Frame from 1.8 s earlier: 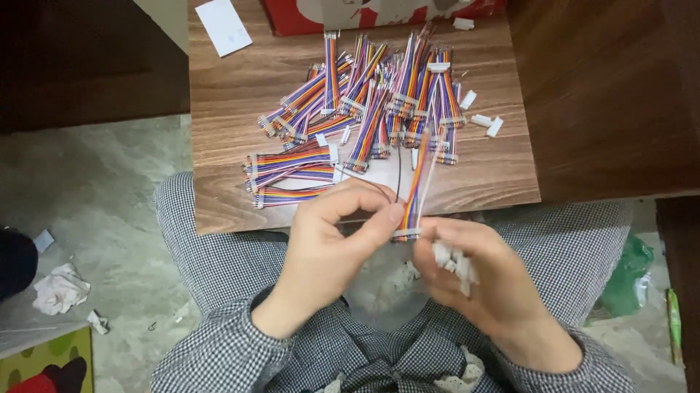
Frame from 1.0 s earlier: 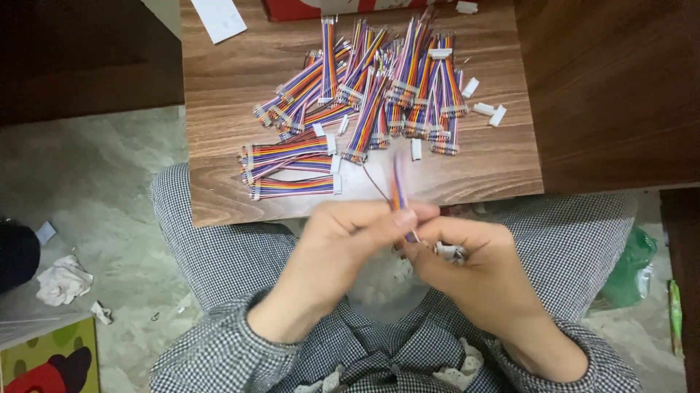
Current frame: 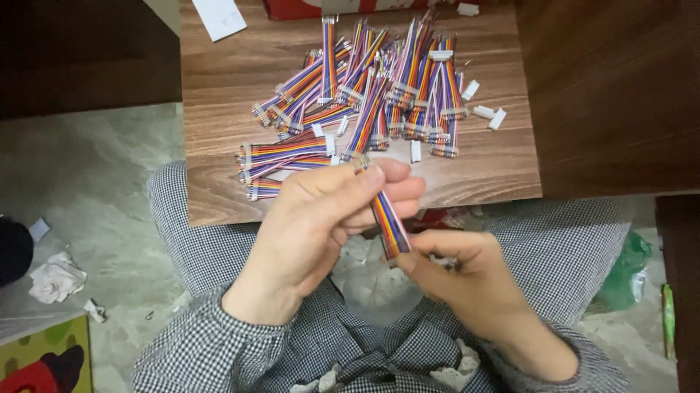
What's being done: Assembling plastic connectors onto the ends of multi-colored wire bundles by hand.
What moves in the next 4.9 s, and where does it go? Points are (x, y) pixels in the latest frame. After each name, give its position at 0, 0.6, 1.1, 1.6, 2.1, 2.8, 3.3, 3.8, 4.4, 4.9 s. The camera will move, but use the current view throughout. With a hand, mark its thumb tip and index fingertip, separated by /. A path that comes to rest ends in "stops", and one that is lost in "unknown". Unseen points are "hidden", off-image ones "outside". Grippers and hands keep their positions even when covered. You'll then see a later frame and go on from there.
multi-colored wire bundle: (382, 211) (398, 276) (393, 279) (391, 247) (391, 245) (390, 248) (391, 248) (392, 251) (388, 249) (385, 248)
handful of white plastic connectors: (444, 262) (472, 227) (471, 232) (477, 248) (478, 227) (475, 240) (467, 248) (471, 242) (473, 238) (464, 229)
left hand: (367, 176)/(399, 167) (422, 254)/(434, 272) (423, 254)/(431, 277) (409, 230)/(420, 236) (405, 235)/(415, 225) (405, 233)/(416, 234) (407, 236)/(416, 232) (409, 245)/(422, 243) (405, 245)/(417, 242) (402, 236)/(412, 244)
right hand: (402, 265)/(390, 254) (425, 227)/(411, 236) (420, 238)/(406, 230) (454, 195)/(416, 203) (436, 200)/(416, 211) (439, 206)/(429, 223) (441, 206)/(447, 236) (429, 212)/(405, 211) (432, 210)/(398, 215) (419, 209)/(397, 212)

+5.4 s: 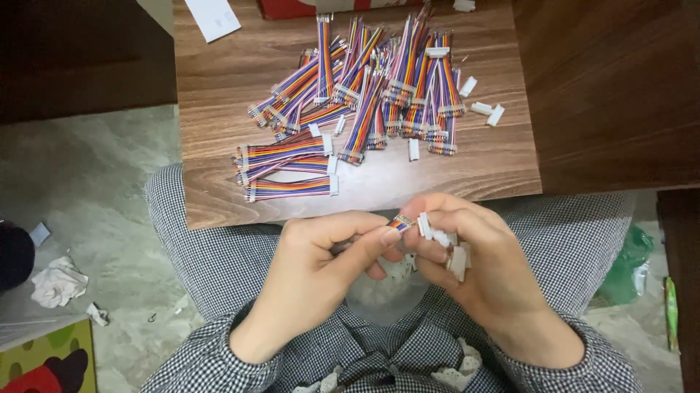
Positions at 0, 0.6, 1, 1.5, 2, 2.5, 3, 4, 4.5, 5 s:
multi-colored wire bundle: (378, 240) (372, 240) (378, 248) (383, 254) (378, 261) (374, 268) (374, 268) (374, 255) stops
handful of white plastic connectors: (451, 250) (463, 247) (463, 247) (456, 241) (454, 257) (461, 245) (465, 250) (465, 245) stops
white plastic connector: hidden hidden hidden (419, 226) (418, 236) (417, 245) (418, 252) (418, 250) (419, 255) (420, 256)
left hand: (387, 243)/(402, 239) (384, 242)/(396, 238) (389, 250)/(404, 246) (393, 258)/(403, 262) (394, 264)/(402, 269) (390, 272)/(390, 291) (394, 272)/(396, 289) (394, 259)/(390, 282) stops
right hand: (436, 216)/(408, 210) (429, 226)/(415, 235) (424, 226)/(409, 235) (425, 236)/(397, 209) (423, 233)/(396, 241) (430, 249)/(411, 241) (430, 257)/(413, 245) stops

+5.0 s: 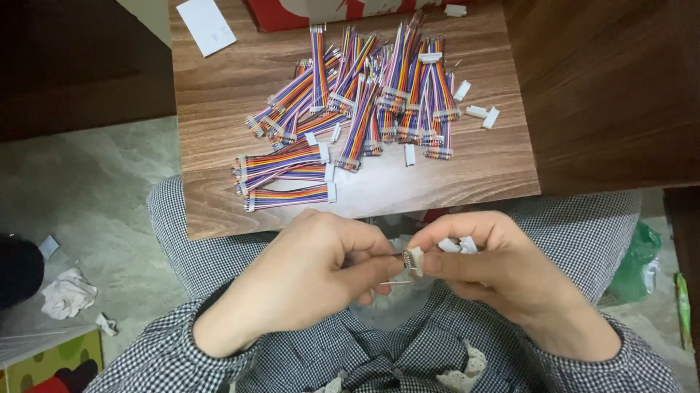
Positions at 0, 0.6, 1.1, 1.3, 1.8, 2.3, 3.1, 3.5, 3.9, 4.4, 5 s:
multi-colored wire bundle: (374, 263) (370, 253) (369, 255) (365, 253) (360, 251) (376, 230) (379, 238) (379, 238) (378, 234) stops
handful of white plastic connectors: (458, 248) (454, 247) (455, 247) (449, 248) (442, 252) (454, 229) (455, 233) (458, 235) (457, 233) (457, 232) (451, 233)
white plastic connector: (417, 261) (406, 244) (407, 248) (402, 246) (397, 246) (413, 223) (415, 233) (415, 235) (414, 230) stops
left hand: (392, 269)/(384, 288) (388, 259)/(377, 283) (378, 264)/(372, 288) (377, 261)/(372, 285) (372, 254)/(362, 272) (404, 268)/(400, 247) (385, 268)/(374, 267) (384, 270)/(383, 268) (391, 264)/(391, 264) (384, 259)/(382, 261) (387, 254)/(380, 261)
right hand: (427, 261)/(410, 251) (410, 255)/(401, 243) (411, 255)/(406, 247) (407, 257)/(400, 245) (403, 257)/(391, 246) (428, 223)/(413, 217) (427, 231)/(410, 220) (424, 238)/(411, 226) stops

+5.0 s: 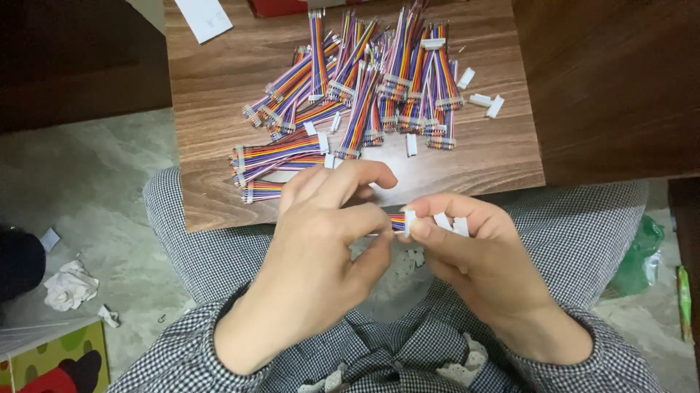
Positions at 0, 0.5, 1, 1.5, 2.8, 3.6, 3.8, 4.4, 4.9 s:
multi-colored wire bundle: (373, 226) (365, 222) (278, 171) (274, 170) hidden hidden hidden hidden hidden
bunch of wire bundles with white connectors: (282, 168) (282, 168) (277, 170) (273, 169) outside hidden hidden hidden hidden
handful of white plastic connectors: (453, 226) (446, 224) (490, 178) hidden (540, 110) hidden hidden hidden (486, 125)
white plastic connector: (409, 223) (402, 219) (316, 168) hidden hidden hidden hidden hidden hidden
multi-colored wire bundle: hidden hidden hidden hidden hidden (390, 40) (362, 31) (359, 116) (391, 117)
white plastic connector: (466, 77) (466, 77) (466, 77) (466, 77) (466, 77) (482, 84) hidden hidden hidden
left hand: (386, 247)/(379, 254) (382, 245)/(377, 247) (303, 204)/(289, 166) (284, 198)/(281, 166) outside (379, 81)/(357, 86) (345, 61)/(340, 60) (329, 153)/(331, 149) (355, 165)/(356, 153)
right hand: (421, 228)/(411, 216) (414, 225)/(403, 211) (455, 162)/(436, 160) (438, 156)/(429, 132) (522, 90)/(523, 76) (473, 63)/(491, 68) (471, 66)/(492, 75) (469, 54)/(485, 63) (503, 55)/(480, 63)

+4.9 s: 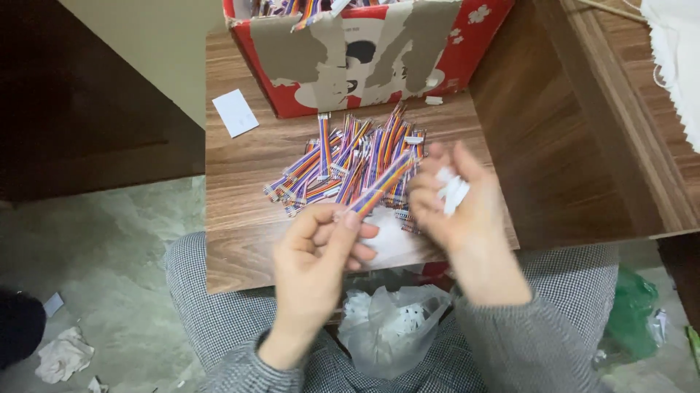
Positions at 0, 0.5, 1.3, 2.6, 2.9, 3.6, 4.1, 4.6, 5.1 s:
handful of white plastic connectors: (452, 191) (428, 282) (468, 278) (421, 299) (420, 296) (435, 288) (439, 290) (438, 284) (432, 288)
multi-colored wire bundle: (377, 188) (395, 218) (359, 305) (363, 309) (357, 311) (353, 308) (357, 305) (357, 295) (356, 291)
white plastic connector: hidden hidden hidden hidden (378, 290) (394, 296) (394, 295) (394, 291) (389, 285)
left hand: (352, 222)/(353, 213) (367, 259)/(381, 232) (380, 283)/(395, 284) (374, 308)/(387, 311) (371, 313)/(384, 315) (369, 312)/(370, 328) (374, 309)/(369, 330) (377, 301)/(372, 321) (368, 305)/(371, 320)
right hand: (459, 143)/(443, 148) (403, 258)/(406, 291) (427, 264)/(406, 268) (392, 279)/(367, 278) (392, 277)/(375, 270) (410, 298)/(400, 291) (407, 301)/(395, 294) (403, 289)/(396, 290) (398, 295)/(391, 288)

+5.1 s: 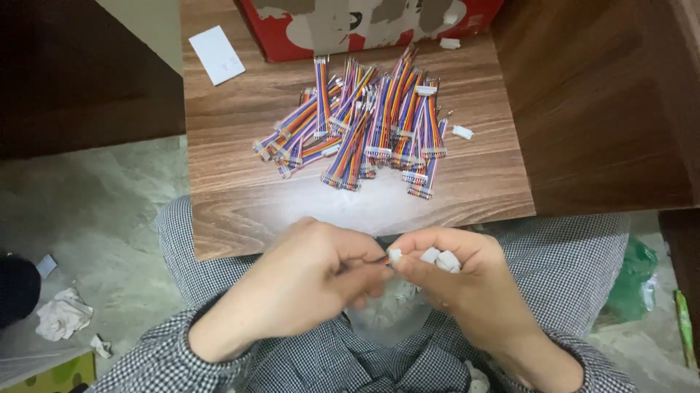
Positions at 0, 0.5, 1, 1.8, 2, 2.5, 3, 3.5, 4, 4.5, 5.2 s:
handful of white plastic connectors: (442, 260) (444, 260) (437, 255) (445, 245) (397, 239) (421, 245) (425, 260) (471, 249) (449, 243) (447, 258) (452, 271)
multi-colored wire bundle: (359, 264) (357, 262) (354, 255) (263, 200) stops
white plastic connector: (396, 257) (396, 260) (391, 247) (343, 211) (331, 202) (300, 178) stops
multi-colored wire bundle: (345, 151) (345, 151) (345, 151) (350, 134) (359, 142) (357, 201) (364, 217) (372, 278) (376, 297) (378, 270) (376, 267)
left hand: (371, 278)/(374, 295) (374, 270)/(368, 302) (366, 263)/(354, 284) (332, 169)/(328, 156) (344, 173)/(337, 163) (372, 238)/(391, 225) (376, 239)/(395, 233) (391, 254)/(406, 272) (400, 274)/(412, 290) (393, 260)/(406, 254) (386, 266)/(401, 270)
right hand: (404, 267)/(396, 259) (403, 266)/(395, 258) (398, 266)/(390, 252) (411, 221)/(387, 215) (374, 189)/(356, 215) (383, 252)/(371, 245) (384, 270)/(377, 269) (429, 224)/(405, 223) (396, 248)/(386, 243) (408, 233)/(388, 233) (420, 231)/(398, 217)

